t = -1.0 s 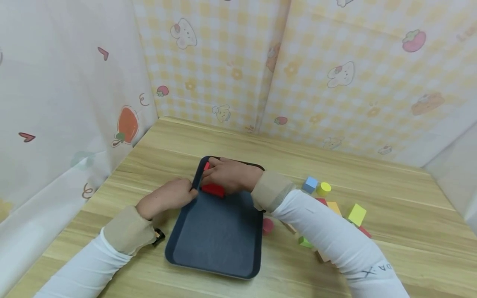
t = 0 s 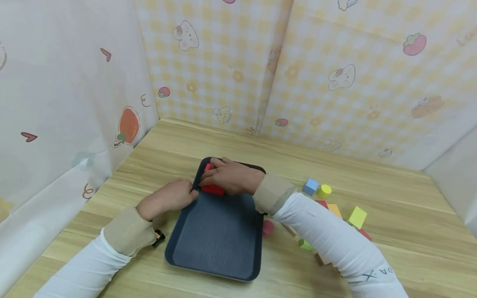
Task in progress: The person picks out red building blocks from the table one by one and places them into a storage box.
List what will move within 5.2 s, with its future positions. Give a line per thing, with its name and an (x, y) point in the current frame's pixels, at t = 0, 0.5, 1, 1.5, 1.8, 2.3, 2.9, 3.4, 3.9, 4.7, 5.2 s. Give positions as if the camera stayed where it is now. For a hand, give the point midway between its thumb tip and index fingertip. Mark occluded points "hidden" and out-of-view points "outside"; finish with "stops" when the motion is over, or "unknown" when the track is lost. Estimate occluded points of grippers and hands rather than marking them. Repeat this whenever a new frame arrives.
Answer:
red rectangular block: (322, 203) (322, 203) (322, 203) (322, 203) (322, 203) (322, 203) (322, 203) (328, 213) (326, 211) (326, 206) (325, 196)
right hand: (207, 186) (210, 180) (227, 180) (259, 189) (275, 196) (303, 201) (319, 211) (318, 215) (320, 215) (321, 210) (321, 200)

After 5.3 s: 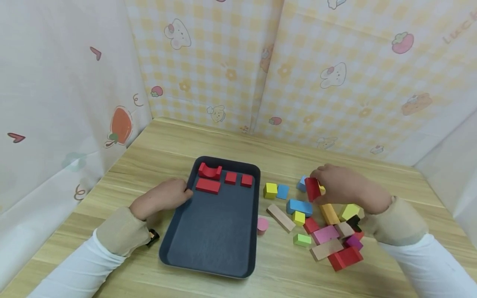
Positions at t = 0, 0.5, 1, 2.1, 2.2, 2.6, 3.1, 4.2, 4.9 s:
red rectangular block: (312, 189) (290, 186) (262, 184) (230, 196) stops
right hand: (312, 196) (291, 194) (262, 191) (229, 203) (229, 205) (227, 209) (227, 210) (273, 191) (316, 223)

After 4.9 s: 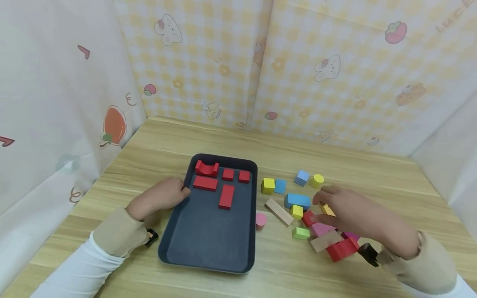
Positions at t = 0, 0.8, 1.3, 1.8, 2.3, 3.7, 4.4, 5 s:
red arch block: (342, 249) (340, 247) (342, 249) (347, 248) (331, 220) (262, 188) (243, 197) (242, 199)
right hand: (314, 217) (339, 256) (339, 256) (343, 252) (327, 229) (259, 190) (239, 199) (238, 202)

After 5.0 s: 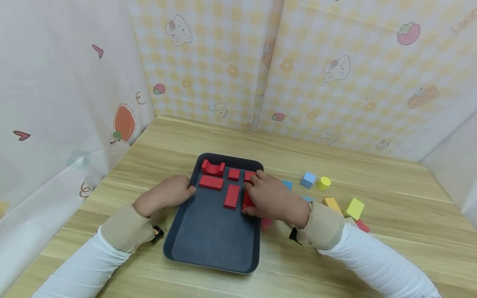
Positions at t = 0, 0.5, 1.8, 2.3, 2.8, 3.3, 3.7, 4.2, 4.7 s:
small red square block: (315, 221) (315, 221) (315, 221) (315, 221) (314, 220) (317, 214) (320, 209) (304, 198) (285, 194)
right hand: (243, 202) (240, 201) (301, 205) (314, 223) (313, 228) (318, 223) (319, 219) (303, 209) (282, 205)

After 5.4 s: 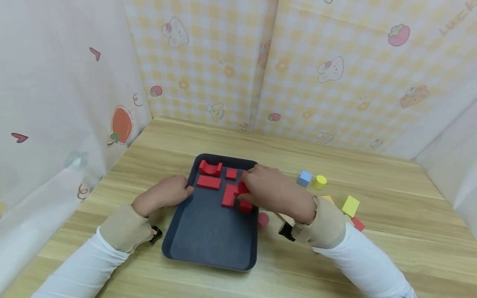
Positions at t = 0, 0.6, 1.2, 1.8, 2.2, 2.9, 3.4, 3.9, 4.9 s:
small red square block: (242, 189) (212, 189) (203, 196) (203, 197) (206, 199) (210, 198) stops
right hand: (242, 198) (213, 196) (205, 199) (204, 201) (206, 204) (213, 201) (237, 196) (261, 196) (339, 200)

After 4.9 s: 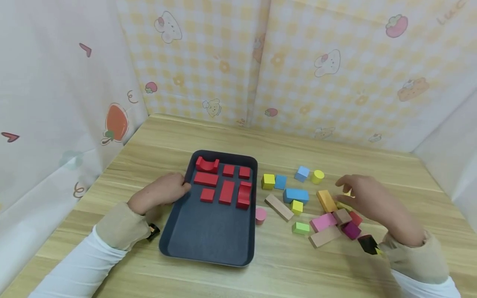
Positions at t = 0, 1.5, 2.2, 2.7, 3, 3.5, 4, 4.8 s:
small red block: (356, 218) (357, 214) (362, 211) (333, 198) (312, 192) (283, 186) (249, 188) (210, 206)
right hand: (335, 196) (353, 222) (355, 219) (328, 206) (307, 201) (279, 194) (248, 196) (212, 210)

